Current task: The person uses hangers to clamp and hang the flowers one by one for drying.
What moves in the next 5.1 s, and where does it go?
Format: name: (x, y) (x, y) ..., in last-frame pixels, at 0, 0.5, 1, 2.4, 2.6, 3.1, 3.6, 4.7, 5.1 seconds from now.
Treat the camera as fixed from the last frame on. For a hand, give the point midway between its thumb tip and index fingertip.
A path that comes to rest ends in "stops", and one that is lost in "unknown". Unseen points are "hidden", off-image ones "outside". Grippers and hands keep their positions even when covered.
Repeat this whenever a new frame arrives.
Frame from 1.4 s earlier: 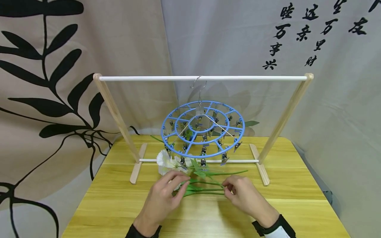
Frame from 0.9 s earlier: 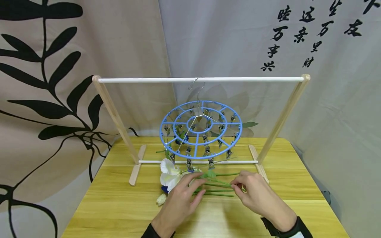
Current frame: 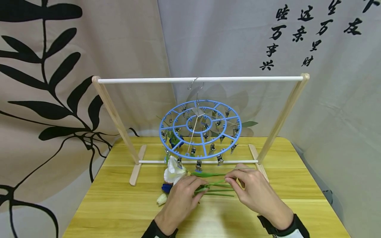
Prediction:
white rose with green stem: (205, 186) (205, 186) (203, 188) (199, 185) (198, 185) (196, 182) (195, 180) stops
left hand: (205, 189) (203, 190) (202, 193) (198, 188) (199, 186) (198, 181) (196, 180) (197, 175) (198, 174)
right hand: (223, 180) (225, 173) (229, 161) (215, 161) (213, 162) (209, 164) (209, 163) (207, 162) (206, 162)

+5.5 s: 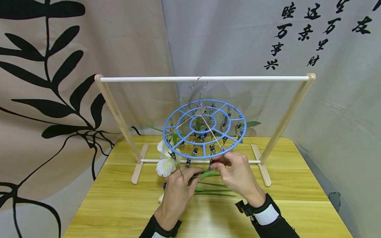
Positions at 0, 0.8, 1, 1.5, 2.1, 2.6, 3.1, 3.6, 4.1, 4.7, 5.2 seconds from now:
white rose with green stem: (196, 178) (194, 178) (192, 178) (191, 176) (186, 173) (180, 171) (175, 168) (169, 162) (175, 166) stops
left hand: (200, 174) (199, 175) (198, 175) (194, 175) (186, 173) (178, 170) (170, 164) (165, 159) (161, 156) (170, 170) (182, 181)
right hand: (209, 162) (207, 165) (209, 164) (216, 168) (221, 175) (222, 177) (221, 178) (220, 174) (219, 172) (221, 175) (223, 174)

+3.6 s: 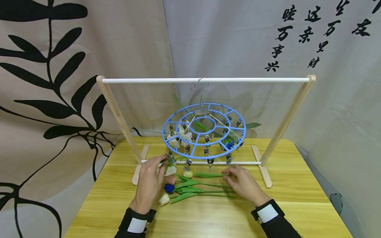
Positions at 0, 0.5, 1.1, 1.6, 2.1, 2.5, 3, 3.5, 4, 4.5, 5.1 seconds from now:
yellow tulip: (210, 175) (210, 175) (211, 175) (211, 174) (211, 179) (209, 186) (207, 187) (202, 185) (198, 182) (199, 179) (194, 177)
left hand: (166, 160) (162, 157) (170, 171) (183, 182) (195, 186) (202, 189) (197, 190) (191, 188) (189, 184) (191, 182) (186, 181)
right hand: (221, 176) (220, 174) (221, 177) (224, 175) (227, 177) (220, 182) (219, 180) (217, 173) (199, 167) stops

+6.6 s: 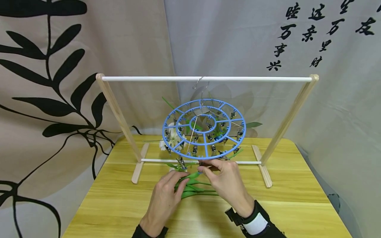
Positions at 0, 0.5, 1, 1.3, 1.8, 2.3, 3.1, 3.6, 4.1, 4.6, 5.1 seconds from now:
yellow tulip: (194, 175) (195, 175) (191, 173) (188, 170) (186, 166) (189, 165) stops
blue tulip: (195, 189) (195, 189) (195, 189) (195, 189) (195, 189) (195, 189) (195, 189) (201, 191) (202, 187) stops
left hand: (187, 179) (186, 177) (181, 175) (176, 172) (167, 167) (162, 165) (194, 189) (202, 193) (204, 189) stops
right hand: (196, 166) (199, 167) (212, 174) (218, 179) (219, 182) (220, 184) (218, 193) (218, 194) (219, 187) (223, 180) (229, 157)

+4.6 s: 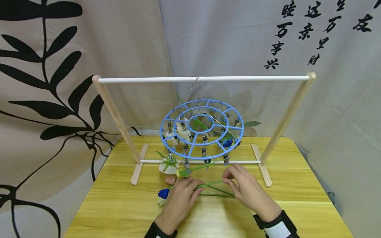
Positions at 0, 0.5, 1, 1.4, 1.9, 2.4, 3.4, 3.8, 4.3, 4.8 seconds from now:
blue tulip: (198, 187) (199, 187) (198, 187) (197, 187) (195, 187) (194, 184) (192, 180) (192, 179) stops
left hand: (202, 187) (202, 188) (201, 189) (201, 188) (200, 183) (199, 181) (198, 178) (199, 177) (201, 176) (201, 176)
right hand: (221, 180) (228, 157) (223, 159) (220, 162) (212, 166) (205, 169) stops

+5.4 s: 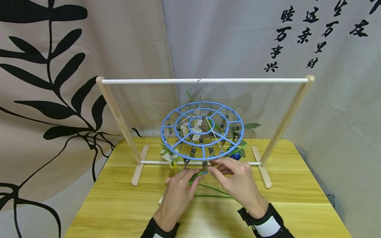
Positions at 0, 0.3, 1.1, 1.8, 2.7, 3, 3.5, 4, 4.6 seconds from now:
blue tulip: (195, 176) (196, 174) (210, 172) (205, 172) stops
cream white tulip: (196, 196) (196, 196) (196, 196) (196, 196) (196, 196) (196, 196) (192, 198) (190, 199) (184, 198)
left hand: (199, 175) (196, 172) (195, 171) (190, 175) (205, 191) (208, 196) (196, 194) (193, 196) (191, 196)
right hand: (207, 167) (212, 168) (214, 170) (222, 177) (216, 166) (211, 169) (203, 169) (196, 167) (199, 167)

